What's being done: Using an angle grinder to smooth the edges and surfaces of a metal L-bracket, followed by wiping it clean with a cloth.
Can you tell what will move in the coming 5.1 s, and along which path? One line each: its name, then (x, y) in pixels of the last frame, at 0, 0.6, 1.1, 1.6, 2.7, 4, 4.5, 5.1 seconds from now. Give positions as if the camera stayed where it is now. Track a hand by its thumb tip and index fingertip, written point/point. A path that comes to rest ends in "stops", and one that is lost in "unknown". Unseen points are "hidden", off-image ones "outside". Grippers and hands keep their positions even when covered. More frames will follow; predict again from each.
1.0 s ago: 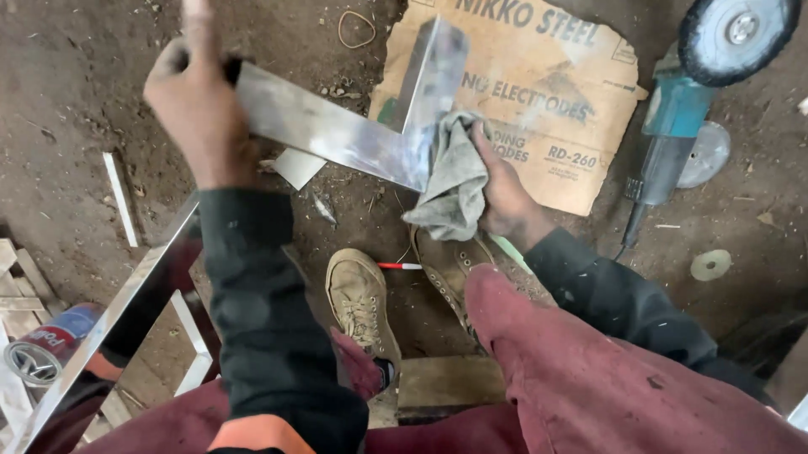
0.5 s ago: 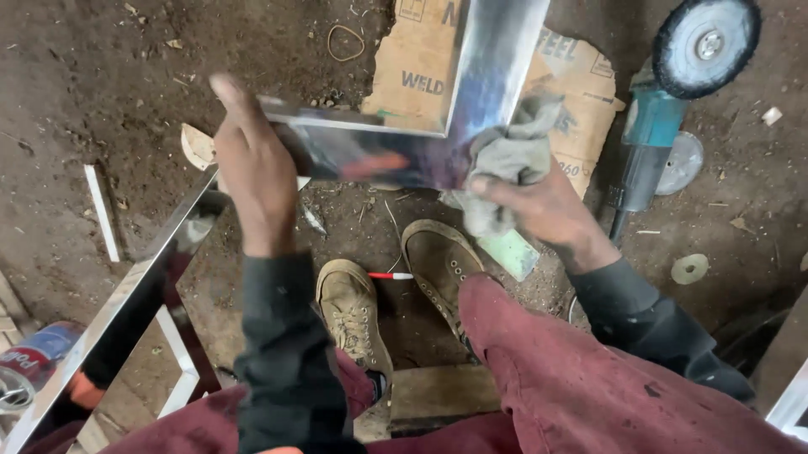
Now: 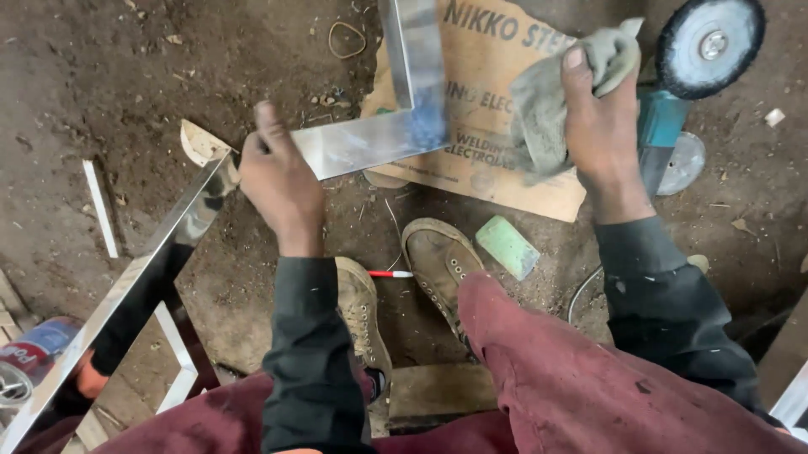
shiny metal L-bracket: (404, 130) (372, 148) (392, 68) (399, 147) (391, 93) (467, 145) (489, 200) (457, 135)
gray cloth rag: (555, 101) (429, 128) (412, 137) (423, 78) (395, 135) (582, 155) (597, 106) (560, 150)
left hand: (263, 106)/(288, 132) (295, 128)/(313, 137) (323, 119)/(321, 123) (364, 108)/(357, 120) (304, 123)/(327, 133) (222, 105)/(276, 114) (319, 133)/(355, 144) (367, 163)/(332, 97)
right hand: (565, 54)/(605, 34) (421, 129)/(426, 97) (413, 193)/(419, 147) (428, 57)/(415, 34) (390, 190)/(392, 144) (682, 138)/(575, 83) (586, 78)/(582, 39) (541, 176)/(559, 129)

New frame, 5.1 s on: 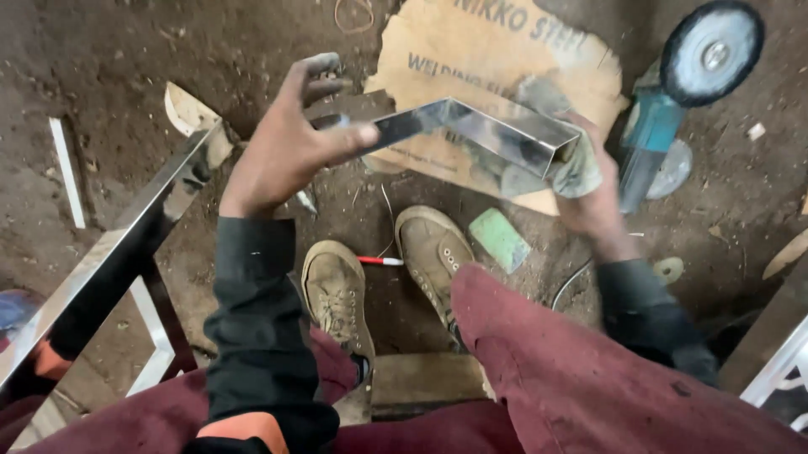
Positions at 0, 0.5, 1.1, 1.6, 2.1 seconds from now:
shiny metal L-bracket: (465, 121) (411, 160) (404, 171) (460, 85) (503, 204)
gray cloth rag: (562, 145) (497, 144) (473, 138) (720, 121) (567, 88)
left hand: (376, 141)/(340, 70) (398, 220)/(362, 176) (392, 225)/(360, 188) (394, 190)/(424, 196) (513, 242)/(514, 216)
right hand: (541, 170)/(562, 125) (416, 179)/(436, 141) (429, 165)/(426, 131) (779, 132)/(749, 137) (519, 159)/(517, 72)

